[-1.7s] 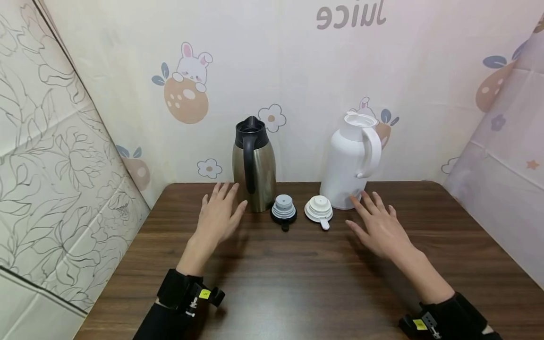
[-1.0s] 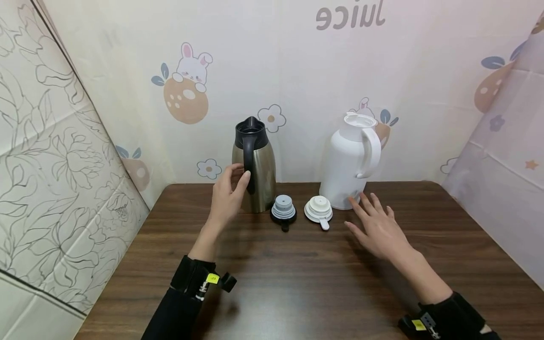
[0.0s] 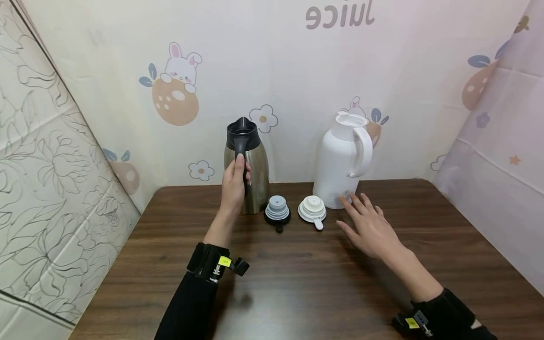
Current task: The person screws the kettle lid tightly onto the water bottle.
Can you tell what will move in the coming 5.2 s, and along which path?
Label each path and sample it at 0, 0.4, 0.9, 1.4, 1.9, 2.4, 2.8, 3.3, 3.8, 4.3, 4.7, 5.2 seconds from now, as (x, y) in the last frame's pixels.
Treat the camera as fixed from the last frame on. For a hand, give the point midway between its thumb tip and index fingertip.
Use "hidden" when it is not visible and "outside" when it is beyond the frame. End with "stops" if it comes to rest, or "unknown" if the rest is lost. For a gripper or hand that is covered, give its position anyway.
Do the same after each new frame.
stainless steel kettle with black handle: (249, 168) (248, 168) (250, 173) (249, 181) (247, 189) (247, 200) (248, 208) (249, 218) (250, 221) (248, 217) stops
black kettle lid with grey stopper: (277, 212) (277, 212) (277, 212) (277, 212) (277, 212) (277, 212) (277, 212) (277, 212) (277, 212) (279, 207) (277, 207) (285, 199)
left hand: (252, 162) (250, 163) (247, 169) (241, 181) (234, 192) (225, 205) (222, 214) (217, 226) (217, 229) (211, 220) (208, 213) (206, 211)
right hand: (349, 210) (346, 211) (344, 210) (344, 210) (343, 212) (341, 212) (334, 211) (317, 204) (295, 202) (283, 208) (282, 211) (297, 198)

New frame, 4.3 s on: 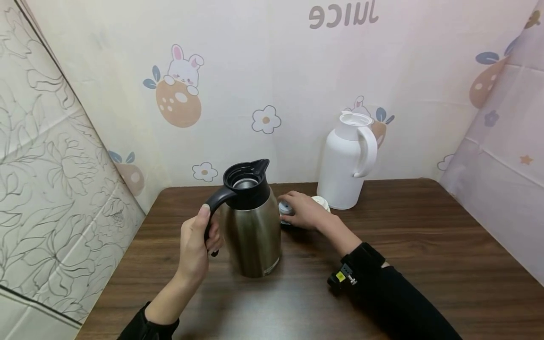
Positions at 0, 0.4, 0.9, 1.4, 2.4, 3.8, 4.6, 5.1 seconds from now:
stainless steel kettle with black handle: (252, 221) (252, 219) (253, 219) (253, 222) (252, 224) (267, 228) (271, 228) (272, 230)
black kettle lid with grey stopper: (286, 212) (284, 213) (295, 207) (308, 207) (330, 202) (337, 184) (271, 173) (268, 190)
left hand: (215, 224) (212, 217) (211, 216) (211, 217) (215, 217) (230, 220) (236, 218) (237, 220)
right hand: (287, 210) (287, 213) (302, 200) (314, 192) (340, 176) (349, 152) (280, 147) (264, 166)

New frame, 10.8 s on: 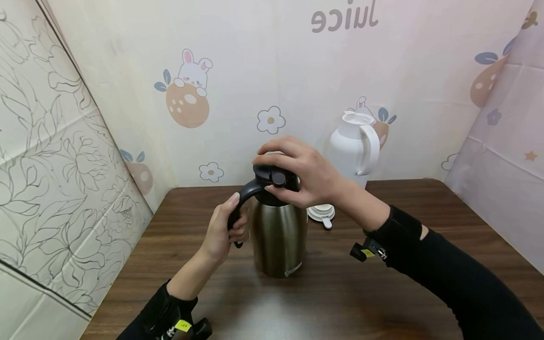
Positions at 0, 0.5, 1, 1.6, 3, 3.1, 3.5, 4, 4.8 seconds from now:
right hand: (269, 176) (269, 178) (261, 174) (272, 165) (272, 166) (273, 164) (270, 170) (261, 170) (267, 175)

